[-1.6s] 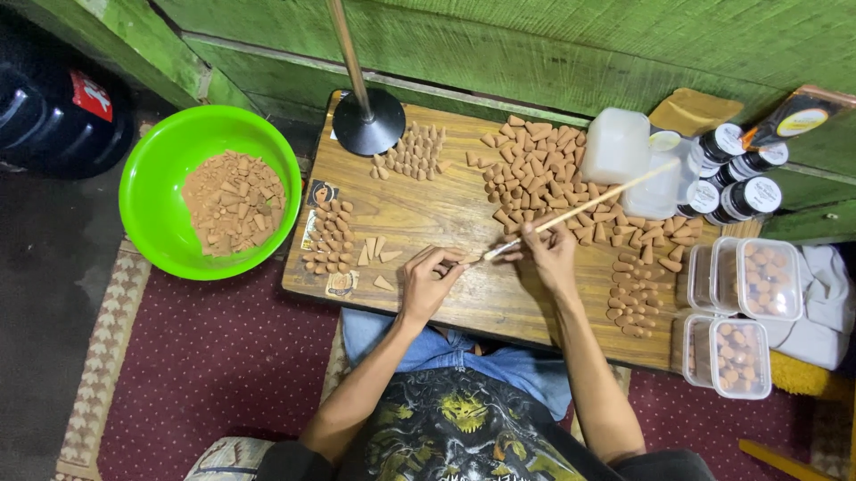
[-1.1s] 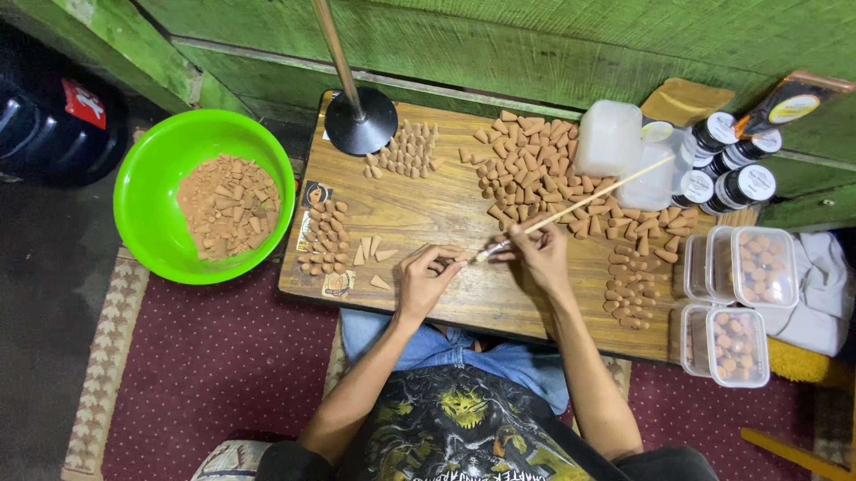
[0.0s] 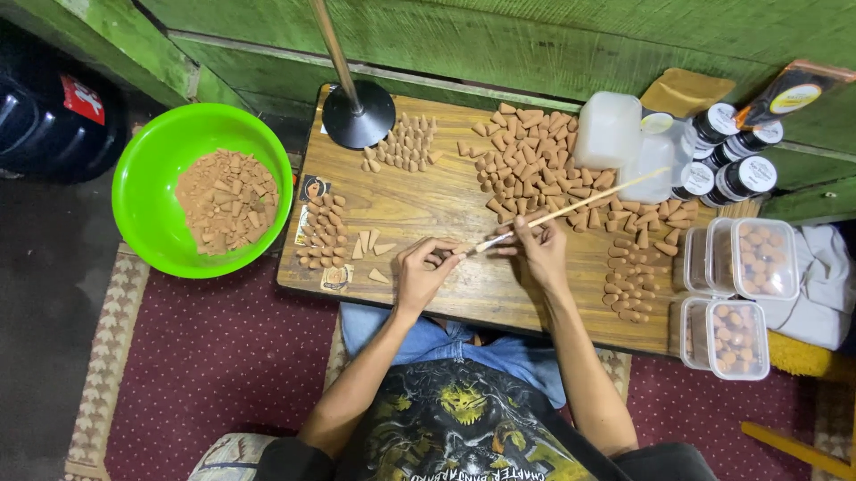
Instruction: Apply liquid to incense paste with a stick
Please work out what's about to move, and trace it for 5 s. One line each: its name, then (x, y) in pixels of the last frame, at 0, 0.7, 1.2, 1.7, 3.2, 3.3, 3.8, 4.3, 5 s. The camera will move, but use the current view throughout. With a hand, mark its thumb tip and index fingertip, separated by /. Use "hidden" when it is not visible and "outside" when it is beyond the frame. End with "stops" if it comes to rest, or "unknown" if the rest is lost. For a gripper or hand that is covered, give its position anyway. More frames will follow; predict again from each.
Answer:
long wooden-handled paintbrush: (570, 208) (582, 217) (589, 216) (590, 215) (581, 211) (574, 206) (574, 209) (584, 214) (620, 220)
left hand: (455, 258)/(454, 248) (458, 256)/(453, 246) (460, 257)/(454, 247) (460, 257)/(454, 247) (459, 257)/(456, 248) (459, 256)/(456, 247) (458, 256)/(454, 245) (461, 254)/(455, 246) (473, 260)/(475, 250)
right hand: (509, 215)/(509, 219) (505, 216)/(509, 215) (495, 220)/(499, 221) (493, 220)/(494, 223) (521, 211)/(520, 215) (512, 213)/(510, 215) (509, 216)/(510, 221) (523, 215)/(522, 219) (558, 219)/(555, 222)

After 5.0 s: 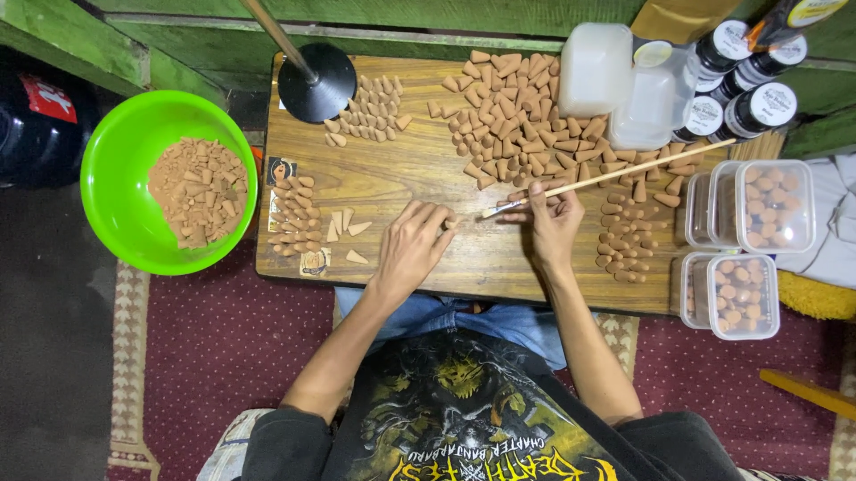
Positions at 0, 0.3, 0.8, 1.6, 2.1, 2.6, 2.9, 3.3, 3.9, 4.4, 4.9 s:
long wooden-handled paintbrush: (605, 176) (604, 177) (600, 174) (560, 164) (578, 176) (579, 195) (583, 198) (582, 195) (583, 197) (554, 175) (548, 169)
small tan incense cone: (455, 220) (457, 222) (461, 226) (445, 230) (443, 227) (443, 229) (445, 226) (447, 225) (446, 229) (441, 234) (443, 239)
left hand: (449, 233)/(450, 222) (450, 228)/(450, 228) (457, 231)/(459, 220) (441, 233)/(440, 232) (439, 239)/(437, 225) (445, 241)/(439, 224) (451, 244)/(442, 223) (451, 239)/(442, 221) (448, 241)/(445, 224) (439, 251)/(436, 233) (436, 250)/(431, 243)
right hand: (535, 182)/(534, 184) (535, 182)/(533, 186) (520, 192)/(521, 193) (475, 190)/(483, 183) (484, 187)/(491, 185) (488, 191)/(495, 195) (490, 201)/(498, 204) (488, 204)/(494, 206) (507, 191)/(511, 196) (489, 186)/(490, 188) (482, 199)/(486, 197)

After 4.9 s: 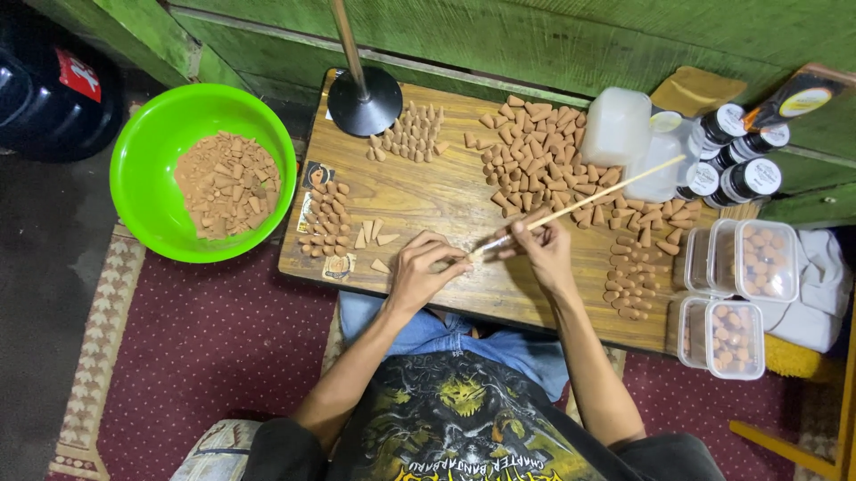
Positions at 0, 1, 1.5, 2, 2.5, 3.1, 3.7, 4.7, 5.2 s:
long wooden-handled paintbrush: (576, 204) (601, 216) (605, 219) (602, 231) (605, 231) (610, 227) (600, 224) (583, 198) (591, 222)
small tan incense cone: (469, 258) (470, 255) (477, 253) (470, 256) (468, 251) (472, 237) (470, 242) stops
left hand: (462, 267)/(458, 261) (467, 263)/(466, 255) (472, 259)/(475, 254) (462, 263)/(466, 261) (456, 259)/(463, 257) (461, 241)/(462, 238) (465, 242)/(461, 243) (463, 243)/(457, 247) (458, 239)/(455, 245)

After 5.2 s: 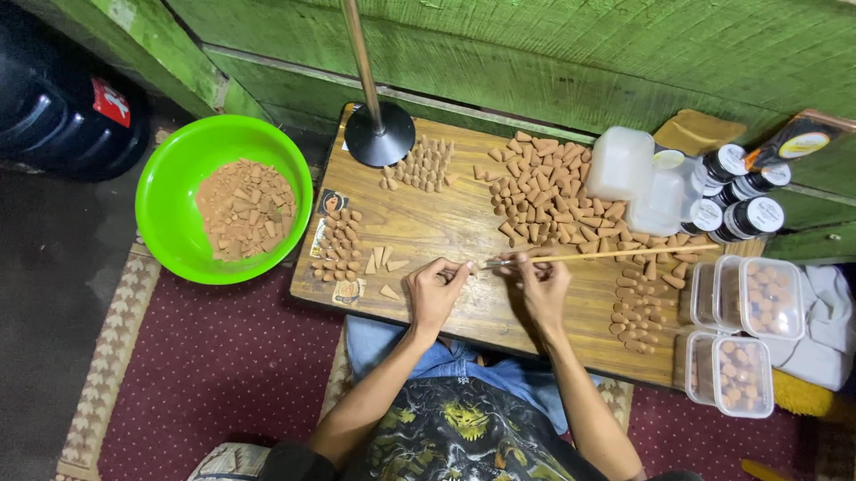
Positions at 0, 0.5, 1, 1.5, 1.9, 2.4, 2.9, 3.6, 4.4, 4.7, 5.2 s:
long wooden-handled paintbrush: (595, 254) (589, 250) (598, 257) (597, 256) (603, 268) (598, 281) (602, 264) (598, 251) stops
right hand: (518, 253)/(521, 254) (519, 250)/(520, 251) (512, 256)/(517, 255) (514, 254)/(521, 257) (517, 252)/(522, 259) (506, 265)/(514, 268) (521, 246)/(523, 251) (512, 246)/(517, 248) (520, 241)/(525, 244) (519, 245)/(524, 246) (515, 247)/(521, 249)

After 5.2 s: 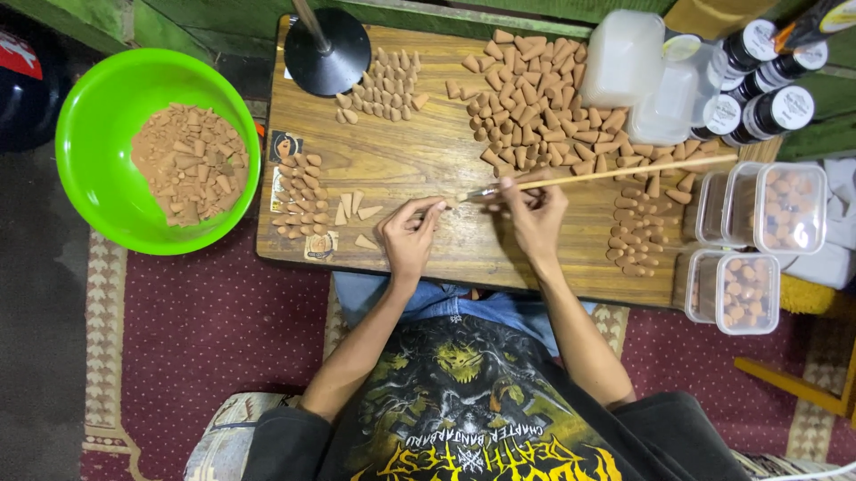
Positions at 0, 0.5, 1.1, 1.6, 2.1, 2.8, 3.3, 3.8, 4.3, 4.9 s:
long wooden-handled paintbrush: (597, 175) (600, 186) (579, 185) (585, 184) (578, 188) (601, 197) (593, 189) (601, 195) (622, 187) (605, 187)
left hand: (437, 204)/(437, 199) (439, 203)/(434, 202) (434, 207)/(430, 203) (441, 218)/(431, 200) (441, 221)/(431, 201) (439, 222)/(437, 214) (437, 222)/(437, 221) (441, 215)/(438, 209) (455, 221)/(455, 209) (454, 221)/(447, 214)
right hand: (500, 178)/(508, 180) (499, 182)/(505, 185) (502, 183)/(505, 188) (516, 182)/(516, 188) (515, 177)/(513, 184) (499, 198)/(506, 201) (490, 200)/(499, 202) (504, 189)/(509, 197) (531, 178)/(534, 186) (506, 191)/(514, 194)

